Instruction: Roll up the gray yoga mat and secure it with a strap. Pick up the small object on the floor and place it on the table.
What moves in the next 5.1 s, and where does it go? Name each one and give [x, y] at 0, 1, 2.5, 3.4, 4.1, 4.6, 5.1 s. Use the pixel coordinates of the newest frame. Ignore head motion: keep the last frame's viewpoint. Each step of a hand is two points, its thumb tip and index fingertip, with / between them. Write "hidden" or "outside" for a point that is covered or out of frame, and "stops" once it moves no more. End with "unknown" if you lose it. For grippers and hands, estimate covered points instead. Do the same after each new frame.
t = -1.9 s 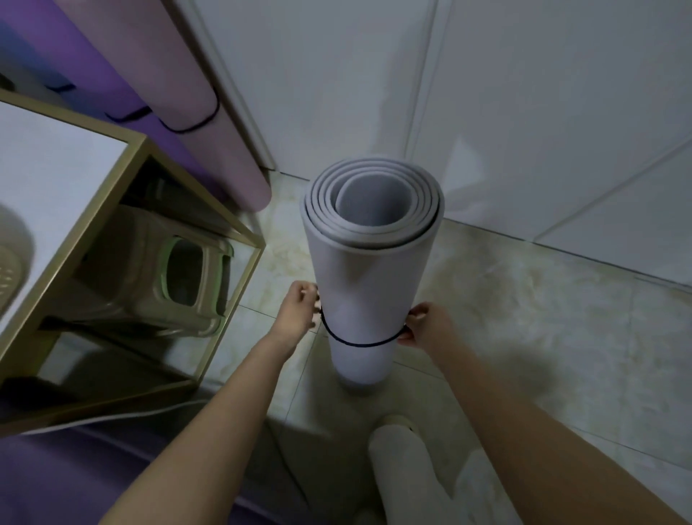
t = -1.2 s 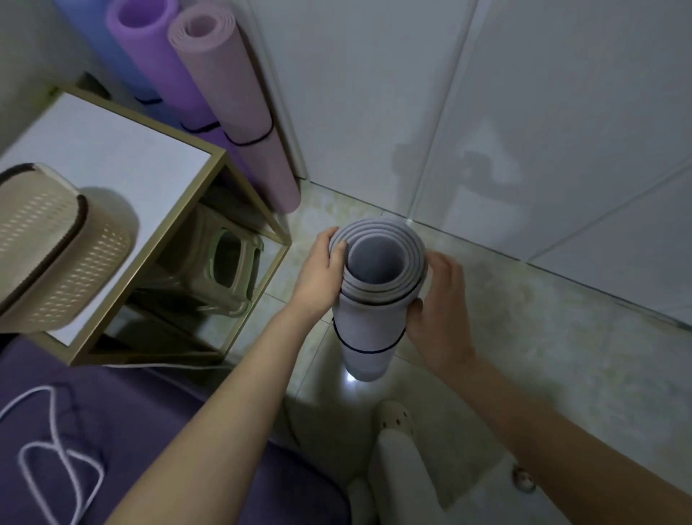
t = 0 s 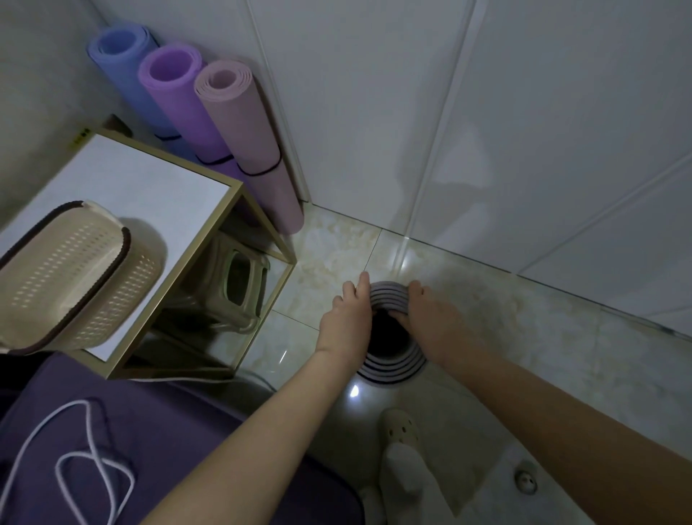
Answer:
rolled gray yoga mat: [387, 332] [358, 293] [316, 186] [319, 183] [319, 170] stops
left hand: [355, 309]/[359, 264] [343, 242]/[350, 218] [233, 209]/[226, 182] [231, 217]/[228, 190] [224, 347]/[226, 323] [248, 491]/[245, 448] [268, 507]/[261, 461]
right hand: [391, 305]/[409, 290] [386, 284]/[376, 273] [300, 146]/[285, 123] [307, 152]/[295, 128] [321, 259]/[304, 243] [317, 464]/[303, 438] [340, 504]/[312, 477]

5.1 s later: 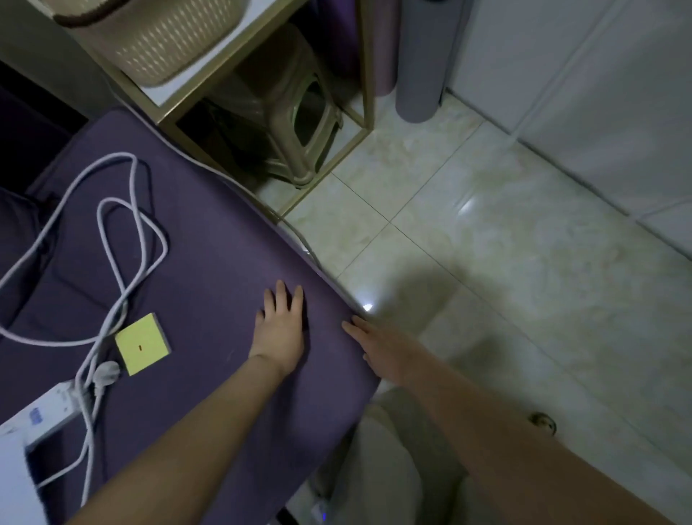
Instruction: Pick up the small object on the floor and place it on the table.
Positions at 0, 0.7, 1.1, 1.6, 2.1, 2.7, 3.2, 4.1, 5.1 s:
small round candle tin: [543, 423] [543, 423] [543, 423] [543, 423] [560, 424] [605, 472] outside outside outside
left hand: [291, 322]/[295, 279] [464, 361]/[476, 336] [509, 375]/[526, 358] [536, 423]/[566, 405] [557, 434]/[569, 421] [598, 481]/[622, 470] outside outside outside
right hand: [364, 348]/[342, 315] [615, 410]/[604, 383] [613, 446]/[604, 418] [592, 457]/[593, 424] [597, 466]/[597, 425] outside/[627, 518] outside outside outside

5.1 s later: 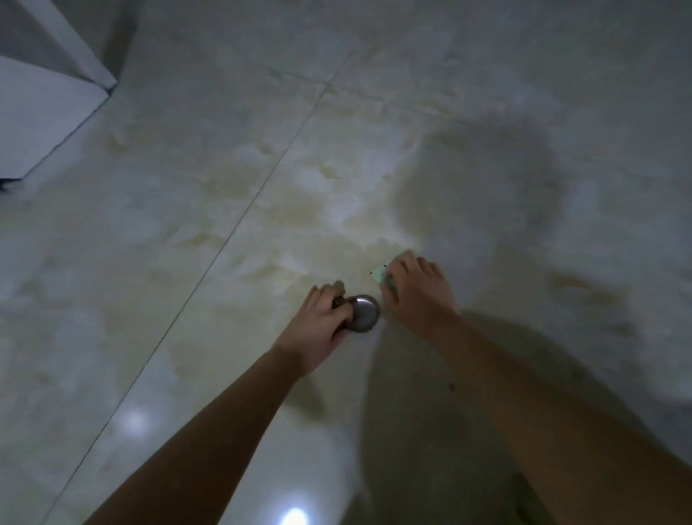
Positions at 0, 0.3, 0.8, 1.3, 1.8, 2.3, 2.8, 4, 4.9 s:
small round candle tin: [339, 308] [290, 327] [279, 337] [232, 369] [192, 396] [201, 392] [183, 428] hidden hidden
round red patterned tin lid: [362, 313] [329, 321] [294, 336] [242, 359] [194, 389] [198, 394] [177, 432] hidden hidden
small green tube: [386, 277] [384, 292] [384, 292] [384, 292] [384, 292] [384, 292] [297, 357] hidden hidden
left hand: [341, 333]/[342, 323] [303, 348]/[291, 292] [296, 351]/[267, 319] [269, 378]/[247, 344] [202, 382]/[230, 356] [207, 382]/[211, 368] [195, 410]/[196, 402] unknown
right hand: [385, 290]/[393, 287] [327, 350]/[346, 312] [295, 350]/[293, 334] [247, 371]/[238, 324] [215, 396]/[190, 345] [344, 318]/[351, 275] [306, 360]/[317, 320] unknown

